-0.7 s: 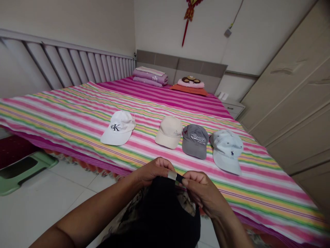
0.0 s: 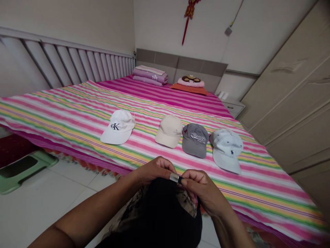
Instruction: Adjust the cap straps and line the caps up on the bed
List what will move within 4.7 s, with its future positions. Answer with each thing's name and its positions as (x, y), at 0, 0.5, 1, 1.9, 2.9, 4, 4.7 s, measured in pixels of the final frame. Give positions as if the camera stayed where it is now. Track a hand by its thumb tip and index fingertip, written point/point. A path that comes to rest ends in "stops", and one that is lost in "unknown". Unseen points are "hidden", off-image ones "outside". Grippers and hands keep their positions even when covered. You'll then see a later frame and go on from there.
left hand: (175, 177)/(176, 176) (176, 178)/(177, 176) (177, 180)/(178, 178) (176, 176)/(175, 174) (172, 181)/(173, 173) (173, 177)/(175, 171) (171, 176)/(171, 170)
right hand: (180, 179)/(182, 187) (180, 179)/(182, 186) (180, 181)/(183, 188) (180, 177)/(183, 184) (178, 177)/(178, 181) (177, 174)/(179, 180) (176, 175)/(177, 183)

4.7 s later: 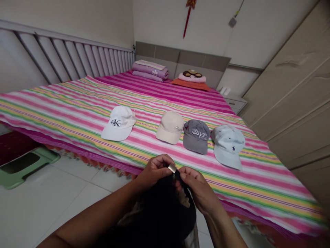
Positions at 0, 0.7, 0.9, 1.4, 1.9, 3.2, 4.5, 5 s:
dark navy baseball cap: (167, 209) (166, 209) (164, 207) (163, 207) (163, 207) (163, 202) (176, 213) (177, 213)
left hand: (172, 172)/(172, 166) (173, 173)/(174, 167) (171, 170)/(171, 166) (171, 170)/(172, 166) (168, 166)/(171, 165) (171, 168)/(168, 171) (177, 158)/(179, 172) (179, 171)/(183, 175)
right hand: (178, 171)/(179, 179) (177, 172)/(178, 180) (177, 172)/(177, 180) (176, 172)/(177, 177) (171, 176)/(172, 170) (181, 188)/(182, 194) (180, 176)/(176, 167) (185, 171)/(179, 167)

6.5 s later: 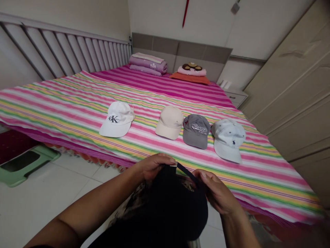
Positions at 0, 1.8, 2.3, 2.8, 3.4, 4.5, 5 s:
dark navy baseball cap: (177, 206) (171, 167) (166, 169) (165, 170) (151, 152) (144, 118) (145, 118)
right hand: (198, 171)/(192, 180) (210, 149)/(201, 147) (201, 154)/(189, 151) (193, 157)/(184, 154) (183, 147)/(170, 144) (178, 168)/(168, 165) (177, 169)/(168, 165)

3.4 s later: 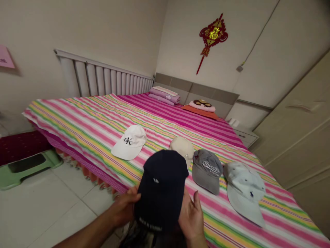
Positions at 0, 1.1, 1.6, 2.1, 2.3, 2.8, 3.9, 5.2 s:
dark navy baseball cap: (162, 188) (157, 144) stops
white CK baseball cap: (130, 142) (130, 142) (130, 142) (130, 142) (130, 142) (126, 144) (175, 221) outside
left hand: (143, 196)/(151, 183) (146, 148)/(147, 144) (147, 148)/(149, 147) unknown
right hand: (196, 189)/(182, 182) (186, 214)/(175, 206) (186, 217)/(176, 208) (186, 223)/(175, 213) (185, 223)/(173, 213) (183, 224)/(172, 216) (207, 214)/(195, 204) outside

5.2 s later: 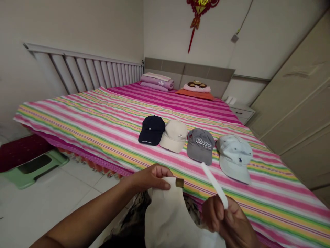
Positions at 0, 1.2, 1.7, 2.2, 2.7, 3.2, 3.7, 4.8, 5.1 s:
left hand: (169, 186)/(172, 183) (176, 180)/(178, 182) (176, 181)/(178, 183) (177, 182)/(179, 184) (178, 185)/(181, 185) (179, 183)/(180, 184) (178, 185)/(180, 186) stops
right hand: (225, 212)/(221, 220) (195, 190)/(196, 198) (193, 190)/(196, 198) (190, 191)/(190, 200) (191, 193)/(192, 204) (191, 193)/(190, 202) (189, 192)/(187, 198) (187, 190)/(187, 199) (188, 190)/(189, 199)

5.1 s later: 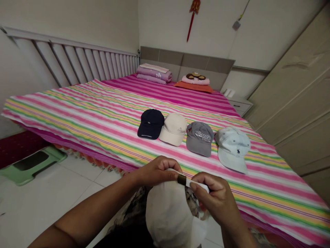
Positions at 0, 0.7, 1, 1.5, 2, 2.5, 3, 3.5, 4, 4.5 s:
white CK baseball cap: (173, 215) (172, 215) (172, 214) (172, 215) (170, 215) (170, 215) (170, 214) (169, 208) (168, 206) (166, 209)
left hand: (182, 177)/(180, 178) (183, 178)/(182, 173) (180, 175)/(183, 172) (183, 182)/(189, 171) (182, 181)/(187, 171) (182, 182)/(185, 172) (181, 182)/(182, 172) (176, 175)/(178, 166) (173, 174)/(177, 164) (176, 178)/(178, 166)
right hand: (190, 181)/(191, 190) (188, 179)/(188, 187) (188, 176)/(190, 185) (188, 175)/(190, 184) (190, 177)/(189, 183) (187, 175)/(188, 183) (185, 177)/(187, 188) (190, 173)/(186, 183) (185, 171)/(187, 179) (184, 165)/(183, 174)

